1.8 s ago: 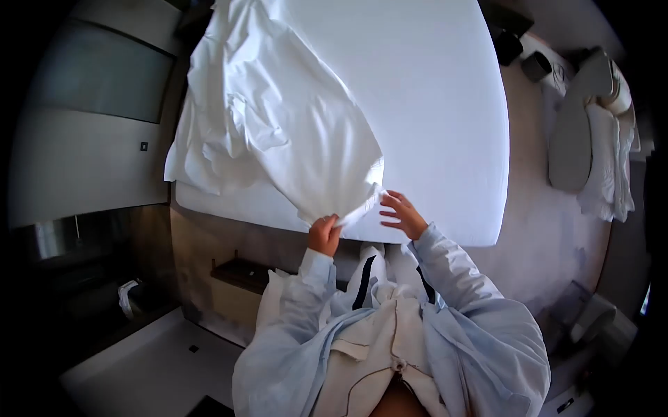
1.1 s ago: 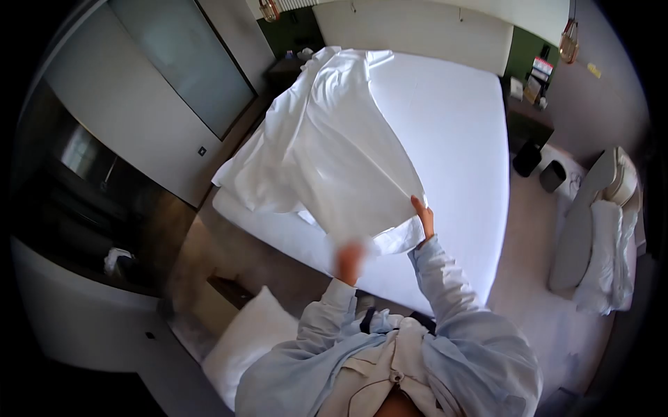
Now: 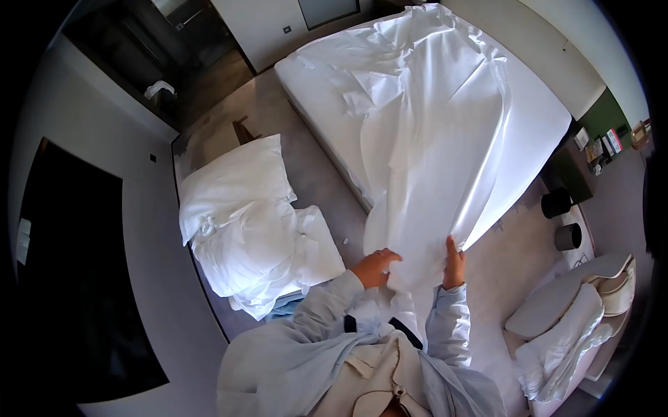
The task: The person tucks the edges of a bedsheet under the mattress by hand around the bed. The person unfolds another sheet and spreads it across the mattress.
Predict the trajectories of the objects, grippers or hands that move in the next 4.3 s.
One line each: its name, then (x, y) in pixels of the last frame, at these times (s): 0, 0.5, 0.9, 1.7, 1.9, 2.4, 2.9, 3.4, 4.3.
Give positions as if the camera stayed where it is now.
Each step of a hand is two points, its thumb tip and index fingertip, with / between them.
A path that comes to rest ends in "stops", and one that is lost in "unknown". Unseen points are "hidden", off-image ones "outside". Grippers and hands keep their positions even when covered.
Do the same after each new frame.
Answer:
white flat bedsheet: (417, 120) (458, 131) (470, 134) (491, 134) (504, 118) (564, 136) (532, 157) (532, 122) (532, 92)
left hand: (393, 274)/(400, 259) (459, 284)/(463, 254) (452, 286)/(452, 280) (476, 284)/(485, 273) (485, 272)/(497, 258) (525, 239)/(530, 228) (489, 286)/(490, 273) (549, 203)/(548, 189) (586, 208)/(585, 202)
right hand: (450, 239)/(447, 239) (457, 275)/(451, 280) (458, 281)/(451, 276) (484, 202)/(481, 207) (495, 175)/(489, 183) (602, 169)/(599, 171) (555, 226)/(559, 231) (562, 188)/(560, 200) (532, 142)/(522, 145)

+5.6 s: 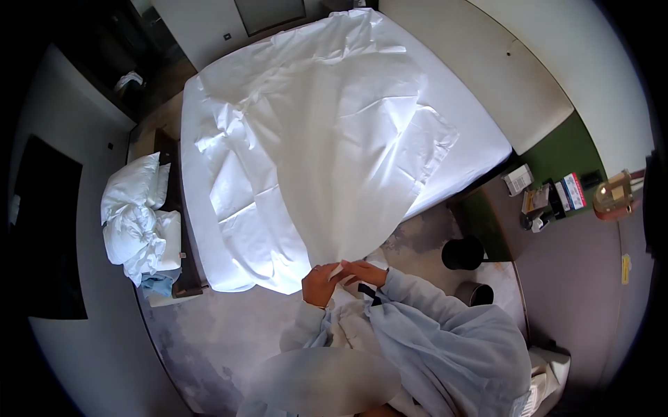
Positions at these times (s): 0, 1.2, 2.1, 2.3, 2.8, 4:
white flat bedsheet: (324, 141) (360, 139) (421, 112) (455, 108) (439, 122) (340, 159)
left hand: (339, 273)/(336, 263) (423, 262)/(408, 243) (540, 176)/(536, 169) (550, 154)/(550, 147) (541, 171)/(534, 168) (350, 349)/(355, 342)
right hand: (343, 261)/(334, 277) (450, 168)/(444, 174) (492, 119)/(476, 116) (537, 87)/(525, 82) (544, 153)/(541, 155) (377, 222)/(370, 222)

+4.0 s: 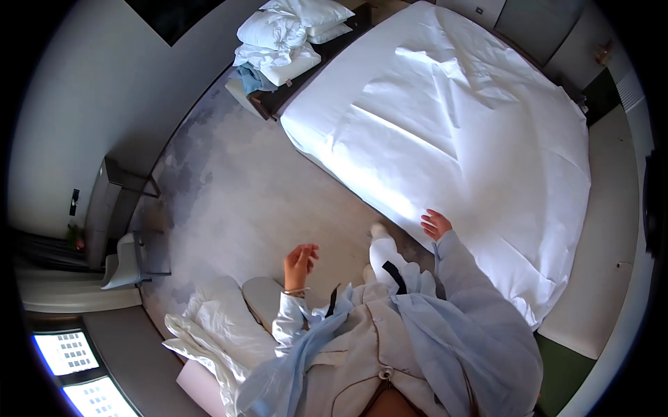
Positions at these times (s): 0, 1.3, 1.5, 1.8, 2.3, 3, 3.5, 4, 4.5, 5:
white flat bedsheet: (464, 151) (382, 93) (398, 87) (388, 60) (372, 38) (486, 168) stops
left hand: (308, 245)/(316, 248) (279, 83)/(279, 89) (289, 65)/(294, 77) (297, 68)/(304, 79) (244, 60)/(246, 66) (256, 28)/(260, 28) (291, 2)/(293, 4) outside outside outside
right hand: (432, 216)/(427, 210) (344, 131)/(340, 138) (331, 106)/(331, 111) (242, 69)/(240, 74) (271, 68)/(265, 72) (251, 50)/(252, 50) (307, 15)/(306, 15) (352, 7)/(351, 9) outside (424, 24)/(418, 27)

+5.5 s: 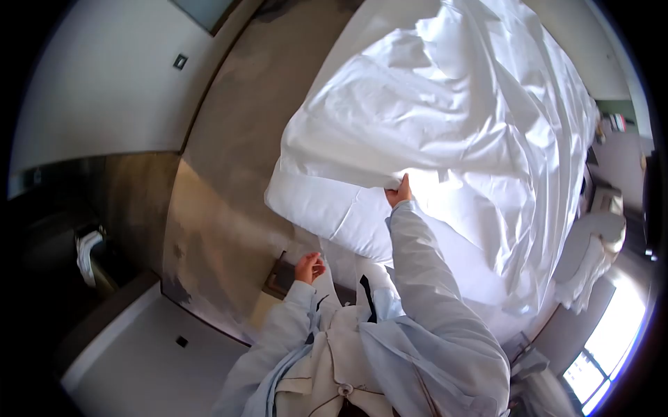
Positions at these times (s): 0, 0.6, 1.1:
white flat bedsheet: (459, 115) (489, 196) (421, 164)
left hand: (315, 256)/(318, 254) (305, 145)/(338, 155) (190, 163)/(212, 151)
right hand: (408, 174)/(397, 170) (327, 312)/(318, 286) (254, 262)/(255, 249)

